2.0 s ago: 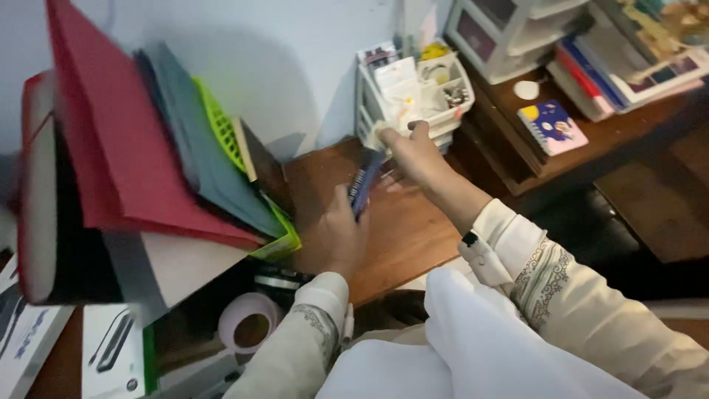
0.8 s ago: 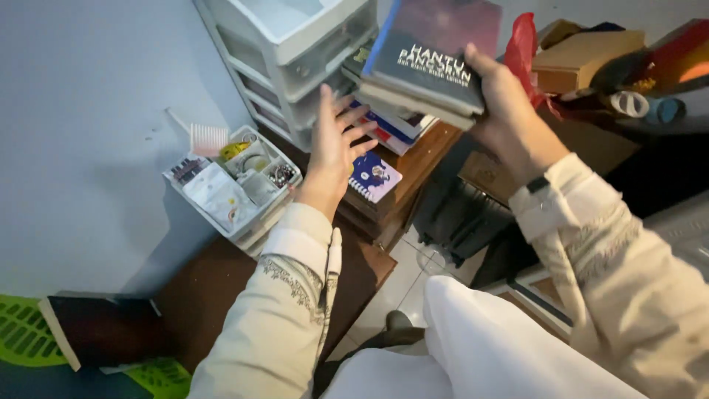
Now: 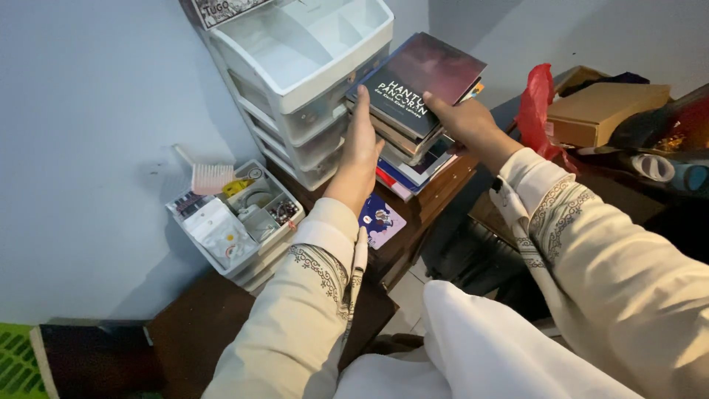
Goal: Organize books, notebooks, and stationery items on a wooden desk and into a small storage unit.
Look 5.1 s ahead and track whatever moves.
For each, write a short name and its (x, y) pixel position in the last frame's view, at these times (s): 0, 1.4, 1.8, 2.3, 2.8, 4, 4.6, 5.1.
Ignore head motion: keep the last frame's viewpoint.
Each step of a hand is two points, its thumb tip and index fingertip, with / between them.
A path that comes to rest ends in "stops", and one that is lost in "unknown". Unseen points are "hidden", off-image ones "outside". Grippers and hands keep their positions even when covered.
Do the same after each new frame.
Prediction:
bundle of books with Hantu Pancoran cover: (419, 86) (416, 121) stops
dark red book with gold lettering: (97, 357) (97, 357) (97, 357) (79, 351) (129, 316) (221, 323) (243, 313) (232, 334)
left hand: (359, 90)/(360, 97) outside/(130, 377) outside outside outside (166, 388)/outside (211, 374)/(226, 367) outside
right hand: (425, 95)/(442, 122) (181, 349)/(198, 354) outside/(115, 395) outside (101, 348)/(103, 333) (206, 324)/(201, 340) (237, 333)/(233, 328) (232, 321)/(234, 316)

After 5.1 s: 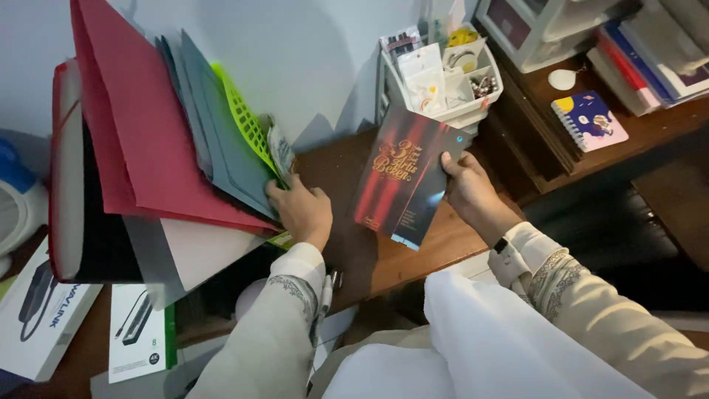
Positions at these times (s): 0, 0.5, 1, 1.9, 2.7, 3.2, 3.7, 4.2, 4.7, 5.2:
dark red book with gold lettering: (409, 177) (409, 178) (456, 184) (619, 78) outside outside outside outside hidden hidden
colorful Hud-Hud children's book: (281, 153) (302, 153) (363, 155) (581, 157) outside outside outside outside outside hidden
small pink bin: (250, 300) (250, 300) (250, 300) (250, 300) (250, 300) (250, 300) (250, 300) (250, 300) (250, 300) (286, 282)
left hand: (312, 190)/(291, 174) (310, 180)/(290, 160) (321, 139)/(283, 115) (569, 117)/(563, 116) outside outside outside/(686, 3) (561, 98)/(560, 98) (412, 233)/(409, 231) (317, 313)/(267, 325)
right hand: (447, 152)/(442, 152) (448, 156)/(444, 157) (501, 157)/(491, 158) (699, 127)/(646, 130) outside outside outside (675, 91)/(653, 105) (504, 181)/(505, 190) (386, 242)/(392, 245)

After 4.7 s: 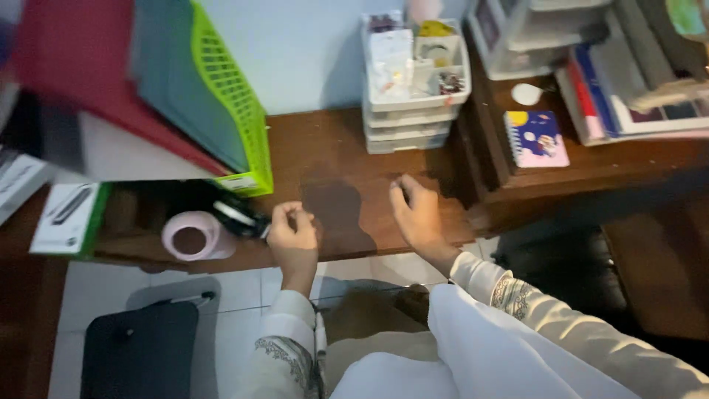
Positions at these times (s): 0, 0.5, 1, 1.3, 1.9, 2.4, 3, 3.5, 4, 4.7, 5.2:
small pink bin: (196, 237) (193, 238) (199, 235) (202, 234) (206, 235) (211, 233) (186, 235) stops
black tape dispenser: (238, 216) (238, 216) (238, 225) (239, 222) (268, 220) (285, 217) (213, 241) stops
white and blue Wavlink box: (17, 183) (17, 183) (17, 183) (17, 183) (17, 183) (17, 183) (17, 183) (17, 183) (17, 187) (103, 170) (110, 175)
white and green adapter box: (69, 217) (69, 217) (69, 217) (69, 217) (69, 217) (69, 217) (69, 217) (69, 217) (77, 208) (61, 176) (74, 188)
left hand: (299, 209)/(300, 207) (188, 253)/(137, 249) (200, 254)/(149, 230) (207, 251)/(163, 228) (218, 249)/(179, 225) (233, 250)/(185, 220) (134, 289)/(123, 287) outside outside (61, 231)/(71, 221) (157, 257)/(163, 253)
right hand: (396, 183)/(399, 193) (278, 211)/(288, 217) (251, 245)/(267, 223) (250, 245)/(265, 221) (280, 242)/(295, 220) (297, 241)/(316, 216) (159, 259)/(158, 250) (83, 242)/(112, 235) (88, 242)/(107, 234) (64, 206)/(84, 192) (179, 237)/(187, 229)

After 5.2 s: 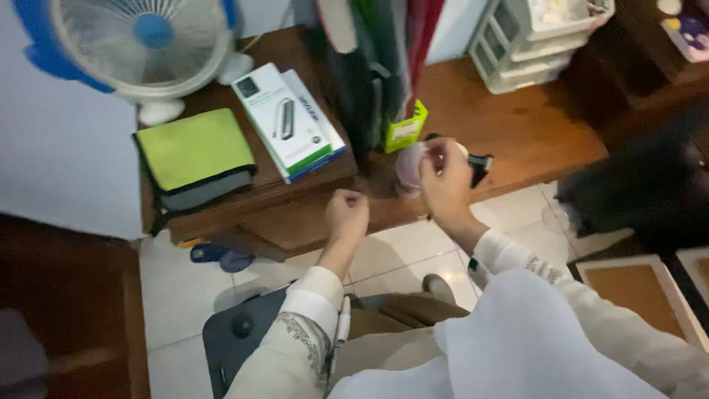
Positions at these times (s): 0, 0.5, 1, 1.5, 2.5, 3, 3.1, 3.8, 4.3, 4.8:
small pink bin: (413, 167) (430, 161) (444, 152) (446, 177) (176, 262) (145, 238) (135, 242) (22, 258) (59, 140) (84, 126)
black tape dispenser: (476, 166) (459, 157) (466, 157) (472, 171) (258, 121) (259, 100) (262, 103) (242, 99) stops
lime green and grey cloth: (196, 158) (196, 158) (196, 158) (196, 158) (196, 158) (196, 158) (196, 158) (199, 164) (209, 193) (211, 186)
left hand: (364, 197)/(357, 197) (440, 187)/(390, 156) (454, 172)/(413, 140) (457, 195)/(413, 163) (235, 242)/(147, 243) (213, 223)/(122, 221) (204, 227)/(117, 224) (108, 231)/outside (132, 142)/(23, 120) (146, 135)/(49, 110)
right hand: (423, 155)/(428, 148) (484, 179)/(502, 152) (473, 184)/(492, 163) (478, 197)/(495, 183) (282, 158)/(312, 133) (266, 136)/(310, 109) (266, 136)/(314, 99) (242, 195)/(223, 182) (254, 208)/(233, 197) (254, 208)/(230, 187)

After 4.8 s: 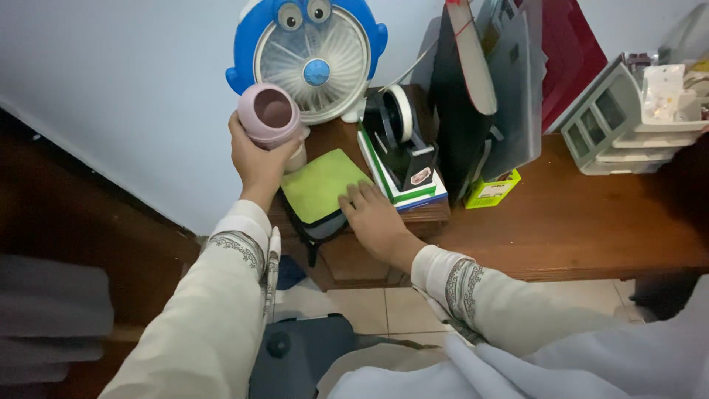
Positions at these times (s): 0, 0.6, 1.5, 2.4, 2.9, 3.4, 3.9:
lime green and grey cloth: (325, 190) (326, 179) (324, 173) (308, 180) stops
black expanding folder with red trim: (463, 94) (463, 94) (463, 94) (465, 86) (467, 108) (471, 124) (498, 159)
left hand: (303, 138)/(246, 106) (295, 174)/(247, 151) (354, 193)/(337, 175) (441, 146)/(441, 134) (449, 110)/(466, 83) (459, 137)/(508, 103) (502, 183)/(530, 116)
right hand: (357, 217)/(344, 194) (356, 232)/(334, 182) (420, 252)/(406, 222) (470, 132)/(484, 111) (484, 147)/(512, 141) (476, 163)/(509, 146) (542, 211)/(557, 198)

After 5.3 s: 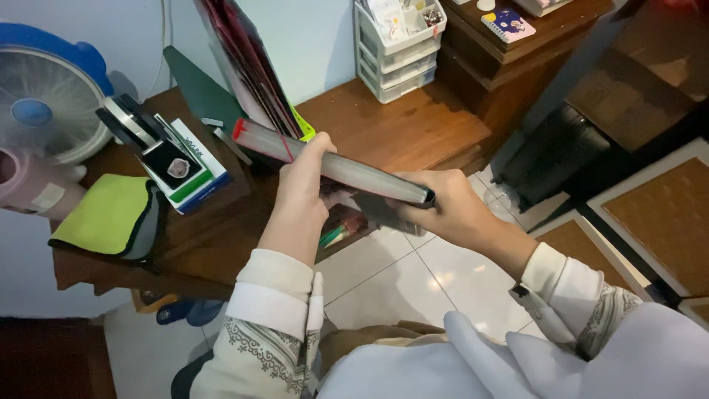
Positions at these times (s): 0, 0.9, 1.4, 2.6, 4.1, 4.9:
black expanding folder with red trim: (332, 172) (419, 149) (424, 131) (422, 121) (393, 109) (393, 109)
left hand: (330, 140)/(331, 148) (396, 161)/(396, 161) (372, 129)/(387, 135) (361, 153)/(350, 170) (211, 108)/(197, 96) (189, 87)/(174, 90)
right hand: (398, 208)/(386, 187) (494, 203)/(502, 194) (455, 169)/(442, 180) (428, 166)/(423, 172) (249, 118)/(214, 90) (248, 120)/(236, 71)

